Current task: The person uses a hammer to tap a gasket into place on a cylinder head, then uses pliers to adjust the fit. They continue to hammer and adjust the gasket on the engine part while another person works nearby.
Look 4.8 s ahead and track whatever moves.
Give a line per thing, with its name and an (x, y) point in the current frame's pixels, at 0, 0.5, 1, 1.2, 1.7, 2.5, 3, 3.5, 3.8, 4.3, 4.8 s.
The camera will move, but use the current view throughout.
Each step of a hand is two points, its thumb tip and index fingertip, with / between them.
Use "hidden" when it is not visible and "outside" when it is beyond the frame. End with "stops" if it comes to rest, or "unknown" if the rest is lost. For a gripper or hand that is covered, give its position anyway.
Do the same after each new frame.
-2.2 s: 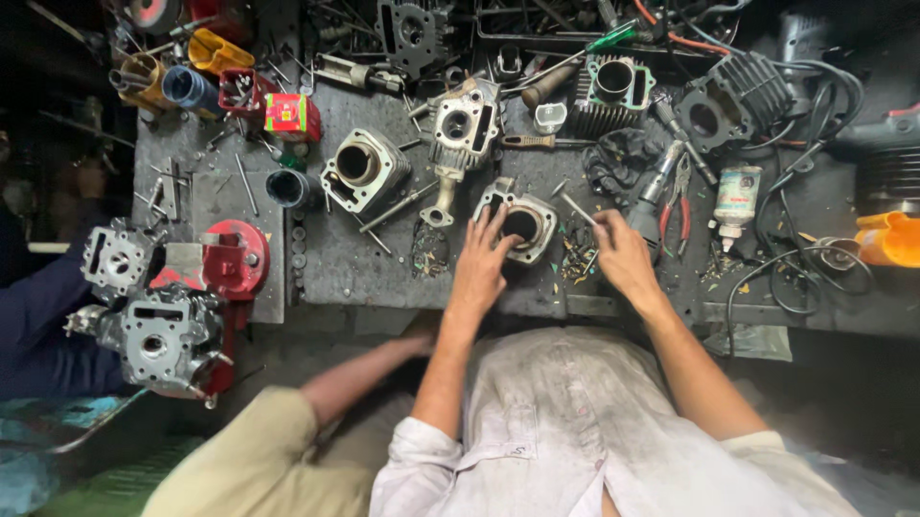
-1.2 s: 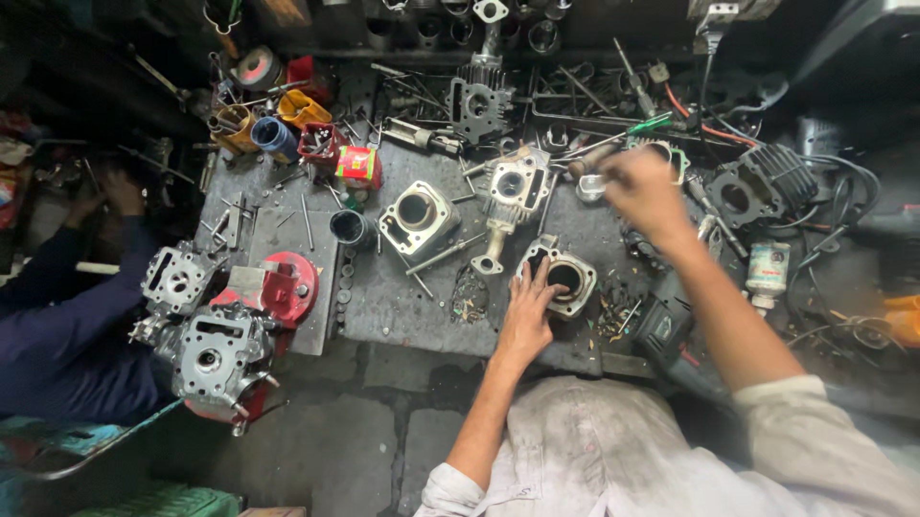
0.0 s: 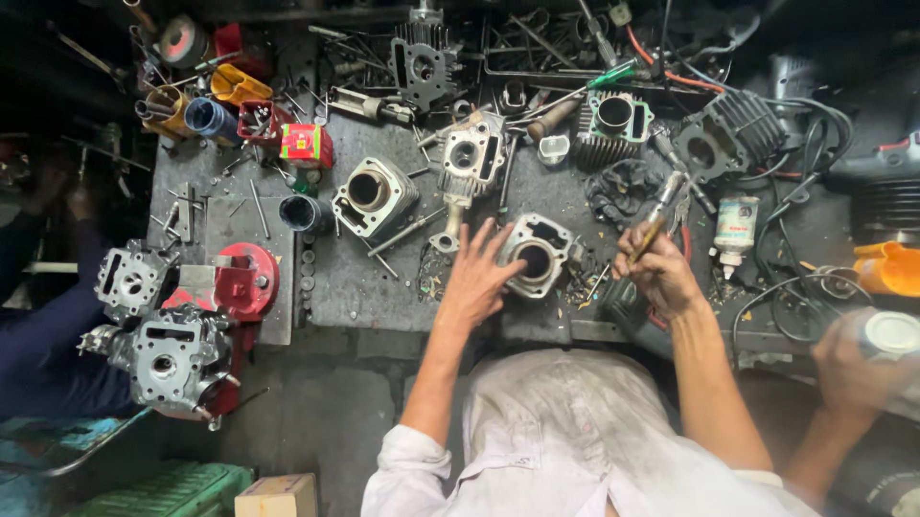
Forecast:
silver engine cylinder block: (536, 257) (507, 243) (511, 241) (511, 240) (508, 238) stops
thin metal scraper blade: (645, 241) (588, 239) (570, 283) (572, 280) (570, 270) (564, 259) (561, 250) stops
left hand: (497, 294)/(521, 264) (533, 293)/(513, 237) (557, 282)/(507, 223) (556, 279)/(510, 223) (555, 264)/(516, 225) (552, 261)/(518, 229) (549, 258)/(519, 232) (551, 260)/(518, 232) (550, 258)/(513, 232) (548, 257)/(518, 237) (548, 252)/(519, 244)
right hand: (636, 265)/(638, 239) (595, 260)/(588, 237) (567, 292)/(569, 281) (561, 289)/(566, 278) (561, 274)/(567, 266) (557, 267)/(567, 260) (555, 266)/(563, 259) (559, 268)/(567, 261) (557, 264)/(564, 256) stops

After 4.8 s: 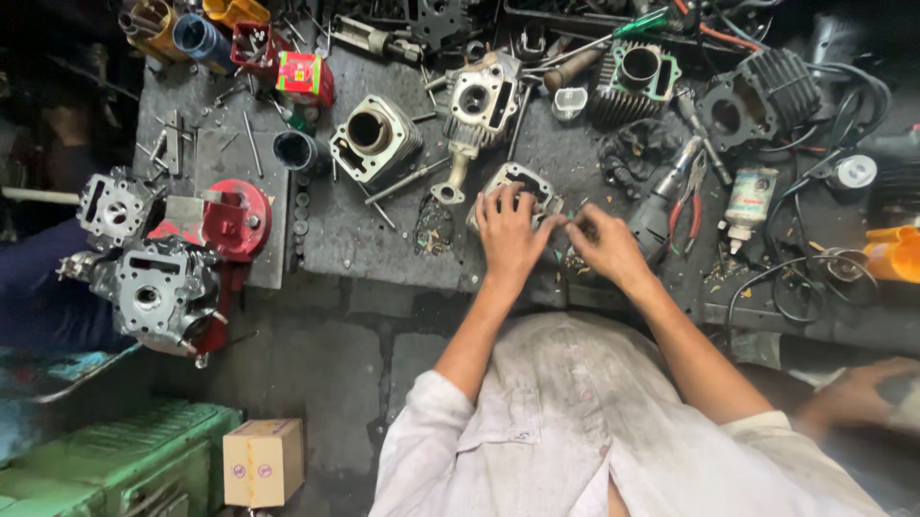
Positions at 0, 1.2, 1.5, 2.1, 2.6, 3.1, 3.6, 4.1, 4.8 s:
thin metal scraper blade: (576, 223) (576, 215) (577, 221) (624, 209) (573, 251) (587, 231) (590, 218) (582, 190) (564, 207)
left hand: (562, 222)/(532, 212) (559, 217)/(525, 201) (563, 218)/(530, 205) (548, 236)/(516, 196) (523, 268)/(509, 221) (537, 259)/(508, 218) stops
right hand: (568, 233)/(576, 228) (568, 228)/(577, 220) (570, 229)/(578, 222) (604, 196)/(608, 196) (561, 257)/(564, 246) (570, 235)/(574, 224) (577, 218)/(582, 206) (569, 205)/(570, 194) (556, 218)/(560, 207)

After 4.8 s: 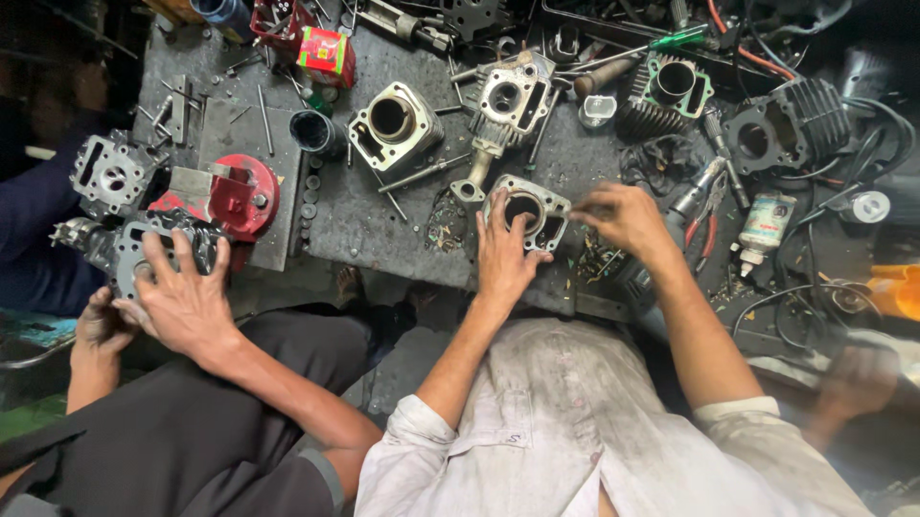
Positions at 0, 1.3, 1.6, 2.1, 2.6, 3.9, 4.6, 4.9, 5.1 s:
silver engine cylinder block: (526, 214) (528, 187) (531, 199) (534, 200) (536, 202) (526, 202) (525, 201) (529, 209) (538, 214)
thin metal scraper blade: (582, 210) (592, 225) (581, 239) (601, 195) (608, 163) (584, 224) (582, 170) (618, 142) (627, 205)
left hand: (551, 257)/(528, 217) (493, 229)/(518, 189) (502, 239)/(524, 193) (509, 239)/(526, 195) (511, 241)/(529, 197) (524, 244)/(526, 210) (518, 244)/(526, 213) (516, 248)/(528, 219) (505, 244)/(531, 213)
right hand: (574, 220)/(578, 209) (582, 238)/(582, 226) (581, 235)/(577, 224) (586, 215)/(588, 202) (597, 195)/(594, 181) (581, 228)/(585, 216) (581, 184)/(579, 173) (604, 150)/(611, 138) (613, 215)/(614, 195)

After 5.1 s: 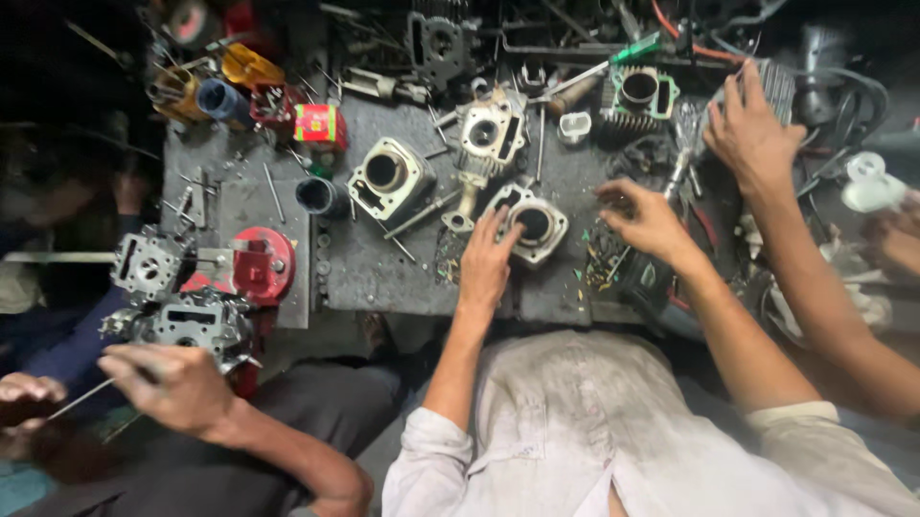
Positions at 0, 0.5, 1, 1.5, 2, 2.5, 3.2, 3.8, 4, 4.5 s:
silver engine cylinder block: (528, 225) (521, 215) (520, 214) (521, 216) (517, 214) (521, 216) (519, 213) (529, 212) (520, 215) (508, 219)
thin metal scraper blade: (611, 203) (591, 241) (596, 230) (598, 223) (596, 225) (596, 231) (599, 231) (637, 190) (614, 221) (562, 216)
left hand: (502, 259)/(520, 225) (578, 238)/(533, 192) (583, 227)/(530, 184) (584, 224)/(534, 184) (583, 221)/(540, 188) (584, 233)/(550, 198) (585, 237)/(556, 203) (569, 239)/(539, 203) (533, 262)/(529, 237) (484, 258)/(500, 233)
right hand: (599, 214)/(596, 196) (589, 248)/(588, 234) (590, 238)/(590, 224) (594, 231)/(591, 219) (591, 230)/(589, 218) (592, 236)/(588, 225) (586, 235)/(590, 225) (618, 194)/(623, 180) (601, 220)/(600, 207) (545, 232)/(547, 223)

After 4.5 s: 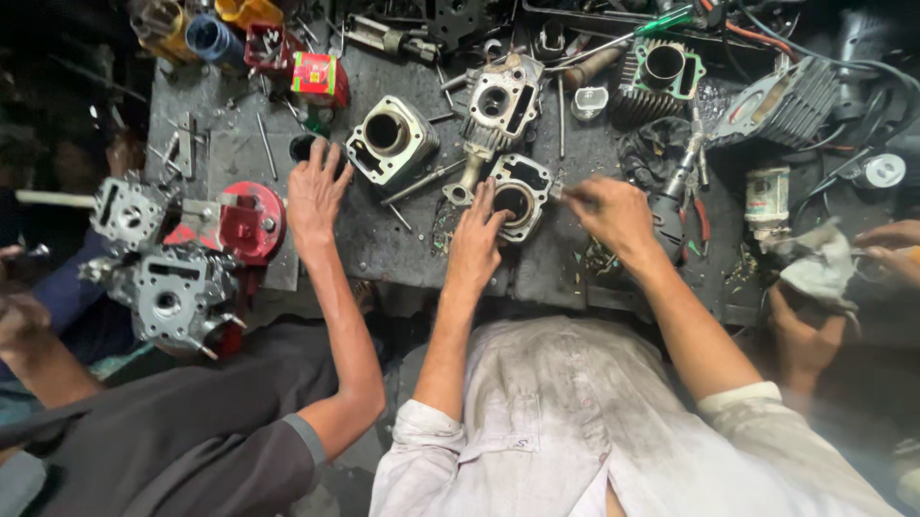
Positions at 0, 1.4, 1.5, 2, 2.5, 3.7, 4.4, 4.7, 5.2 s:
silver engine cylinder block: (515, 198) (512, 195) (512, 194) (524, 208) stops
left hand: (488, 238)/(506, 212) (485, 233)/(503, 215) (486, 234)/(503, 215) (509, 250)/(513, 227) (527, 263)/(524, 215) (572, 229)/(523, 206) (561, 207)/(517, 174) stops
right hand: (553, 214)/(556, 205) (559, 201)/(562, 186) (562, 199)/(565, 184) (573, 206)/(571, 193) (560, 220)/(559, 210) (565, 194)/(565, 182) (569, 215)/(593, 201) stops

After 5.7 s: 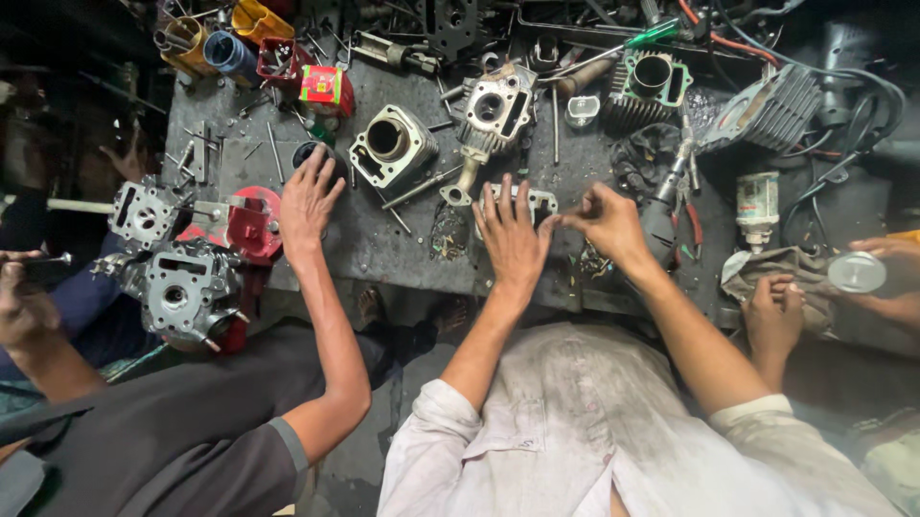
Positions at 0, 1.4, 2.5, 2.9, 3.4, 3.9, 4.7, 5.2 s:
silver engine cylinder block: (516, 213) (566, 162) (581, 162) (575, 168) (578, 163) (582, 165) (587, 169) (592, 166)
thin metal scraper blade: (574, 214) (601, 189) (586, 184) (564, 196) (577, 183) (585, 184) (585, 190) (576, 196)
left hand: (560, 222)/(519, 188) (604, 156)/(589, 124) (615, 155)/(608, 137) (607, 155)/(598, 140) (605, 152)/(596, 137) (612, 149)/(605, 135) stops
right hand: (572, 219)/(592, 213) (594, 200)/(598, 185) (577, 195)/(574, 197) (570, 195)/(569, 198) (572, 197)/(566, 204) (580, 196)/(580, 194) (586, 199)/(592, 195) (582, 195)/(581, 195)

